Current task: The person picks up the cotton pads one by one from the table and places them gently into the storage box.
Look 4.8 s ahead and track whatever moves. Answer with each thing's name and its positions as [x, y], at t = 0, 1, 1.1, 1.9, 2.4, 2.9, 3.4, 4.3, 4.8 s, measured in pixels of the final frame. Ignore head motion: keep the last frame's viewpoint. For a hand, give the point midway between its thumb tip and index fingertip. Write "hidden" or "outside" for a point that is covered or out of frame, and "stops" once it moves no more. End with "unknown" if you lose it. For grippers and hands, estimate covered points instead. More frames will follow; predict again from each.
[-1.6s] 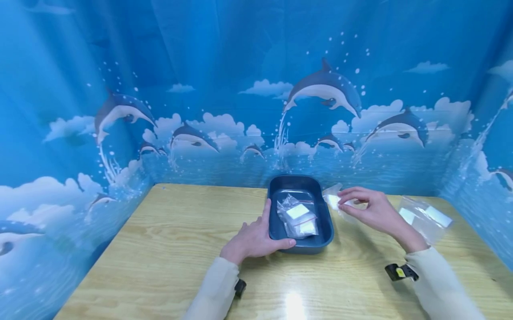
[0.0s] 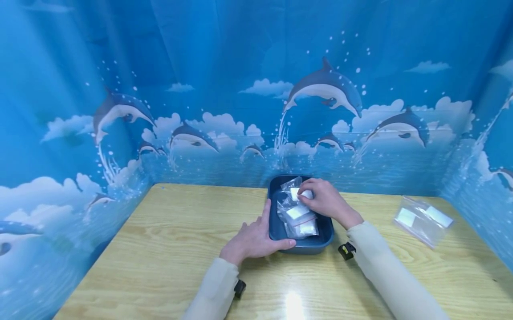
right hand: [297, 198] [303, 200] [305, 200] [342, 199] [365, 204] [389, 209] [405, 210] [419, 208] [417, 220]

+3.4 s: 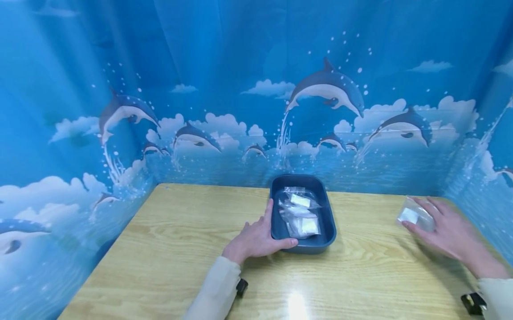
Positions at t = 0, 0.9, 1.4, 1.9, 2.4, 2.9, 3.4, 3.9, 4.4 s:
clear bag with white cotton pad: [433, 222] [428, 222] [425, 223] [420, 230] [419, 235] stops
clear bag with white cotton pad: [414, 215] [415, 219] [411, 219] [410, 232] [410, 237] [409, 236] stops
right hand: [407, 210] [422, 208] [420, 220] [413, 228] [413, 232] [413, 236] [414, 238] [413, 234] [409, 236]

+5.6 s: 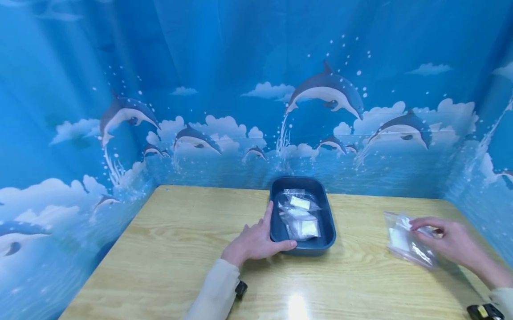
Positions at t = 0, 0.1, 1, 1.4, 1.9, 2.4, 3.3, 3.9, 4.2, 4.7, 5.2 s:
clear bag with white cotton pad: [413, 240] [412, 239] [392, 229] [378, 222] [360, 212] [339, 207] [307, 211] [301, 219] [300, 224] stops
right hand: [411, 233] [411, 232] [390, 220] [377, 216] [361, 207] [342, 203] [309, 206] [295, 213] [293, 223] [292, 223] [296, 216]

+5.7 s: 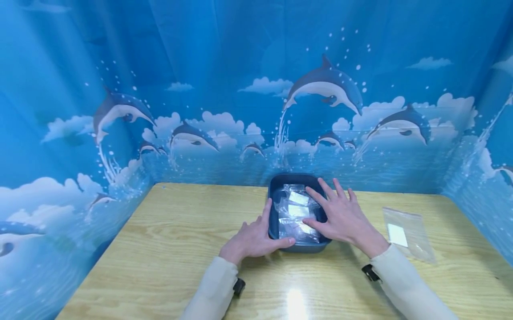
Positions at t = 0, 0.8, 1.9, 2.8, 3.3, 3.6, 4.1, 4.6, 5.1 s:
right hand: [305, 204] [333, 204] [373, 215] [396, 224] [405, 228] [406, 231] [403, 234] stops

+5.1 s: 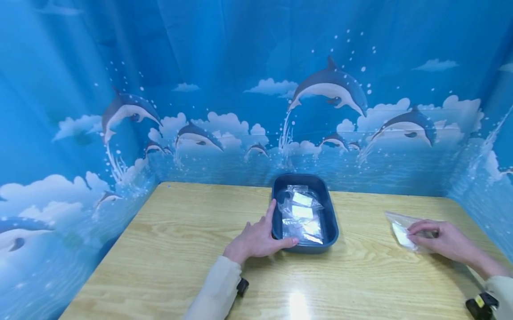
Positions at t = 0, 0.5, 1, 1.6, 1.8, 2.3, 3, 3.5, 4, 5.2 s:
clear bag with white cotton pad: [406, 231] [406, 230] [405, 226] [397, 222] [394, 221] [386, 217] [368, 212] [362, 212] [350, 208] [310, 203]
right hand: [409, 238] [410, 236] [406, 233] [398, 229] [396, 229] [385, 223] [368, 218] [362, 219] [351, 213] [313, 209]

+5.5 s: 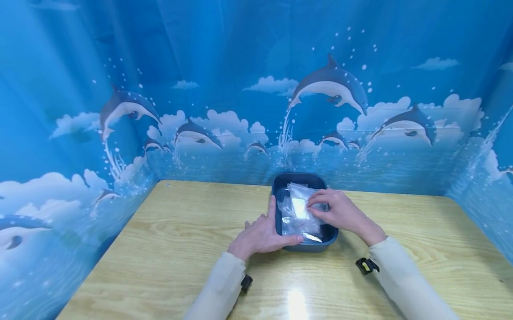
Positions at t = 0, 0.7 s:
right hand: [306, 211] [297, 223]

